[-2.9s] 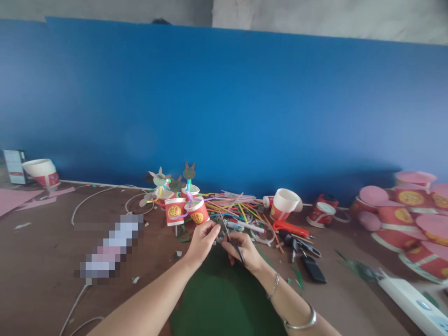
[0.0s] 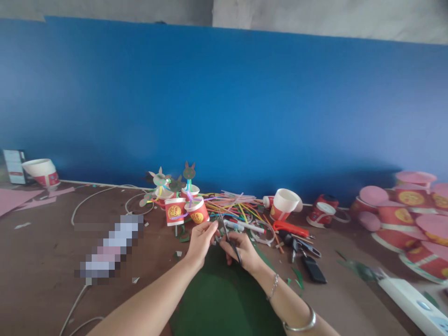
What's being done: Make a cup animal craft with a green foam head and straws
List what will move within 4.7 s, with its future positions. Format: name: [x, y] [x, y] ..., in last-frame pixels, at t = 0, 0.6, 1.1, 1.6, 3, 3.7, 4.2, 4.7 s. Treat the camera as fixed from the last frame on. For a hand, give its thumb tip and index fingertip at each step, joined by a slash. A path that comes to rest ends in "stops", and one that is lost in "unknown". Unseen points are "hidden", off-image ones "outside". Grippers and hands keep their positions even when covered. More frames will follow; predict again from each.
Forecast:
black-handled scissors: [229, 239] [229, 239] [229, 239] [230, 239] [230, 240] [229, 239] [229, 240] [237, 229]
small green foam piece: [218, 227] [219, 227] [218, 225] [218, 225] [218, 225] [218, 223] [217, 225] [227, 235]
left hand: [218, 222]/[218, 236] [217, 222]/[218, 234] [219, 224]/[219, 234] [219, 223]/[218, 234] [222, 227]/[219, 237] [220, 226]/[216, 236] [220, 227]/[215, 237] [230, 237]/[225, 242]
right hand: [219, 243]/[223, 248] [219, 242]/[225, 249] [219, 243]/[224, 249] [219, 244]/[225, 249] [219, 245]/[224, 249] [219, 244]/[224, 249] [219, 246]/[225, 250] [230, 232]/[231, 237]

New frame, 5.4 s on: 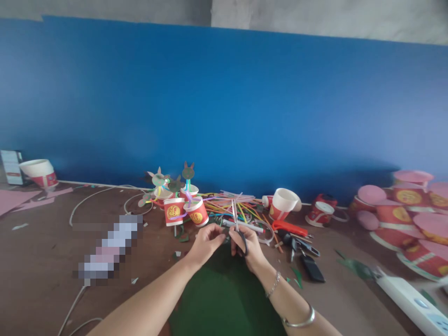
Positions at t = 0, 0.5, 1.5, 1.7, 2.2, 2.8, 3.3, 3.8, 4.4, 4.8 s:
black-handled scissors: [237, 229] [235, 229] [228, 238] [228, 238] [228, 238] [228, 239] [234, 232] [230, 236] stops
small green foam piece: [227, 234] [226, 232] [217, 232] [218, 233] [218, 233] [218, 233] [224, 234] [220, 228] stops
left hand: [228, 235]/[223, 238] [227, 232]/[222, 237] [218, 228]/[213, 232] [218, 229]/[213, 232] [218, 229]/[211, 232] [217, 230]/[210, 232] [223, 233]/[215, 238] [222, 230]/[216, 236] stops
right hand: [228, 233]/[230, 235] [226, 235]/[228, 237] [219, 244]/[221, 250] [219, 244]/[221, 250] [219, 245]/[223, 251] [219, 245]/[225, 252] [225, 237]/[227, 239] [221, 242]/[223, 244] [218, 245]/[222, 247] [218, 245]/[222, 247]

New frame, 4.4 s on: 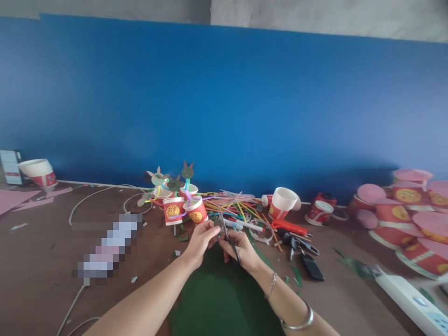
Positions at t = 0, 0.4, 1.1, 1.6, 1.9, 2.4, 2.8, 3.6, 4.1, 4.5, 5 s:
black-handled scissors: [228, 237] [228, 237] [227, 237] [235, 229] [235, 229] [232, 231] [228, 236] stops
small green foam piece: [220, 229] [219, 228] [219, 228] [226, 235] [226, 232] [223, 231] stops
left hand: [221, 228]/[213, 234] [221, 227]/[213, 233] [221, 227]/[213, 233] [231, 238]/[222, 241] [225, 230]/[219, 234] [223, 228]/[218, 233] [220, 227]/[214, 231] stops
right hand: [217, 244]/[221, 246] [217, 244]/[221, 246] [218, 243]/[223, 248] [226, 234]/[229, 235] [226, 234]/[229, 236] [221, 238]/[225, 240] [218, 243]/[221, 246] stops

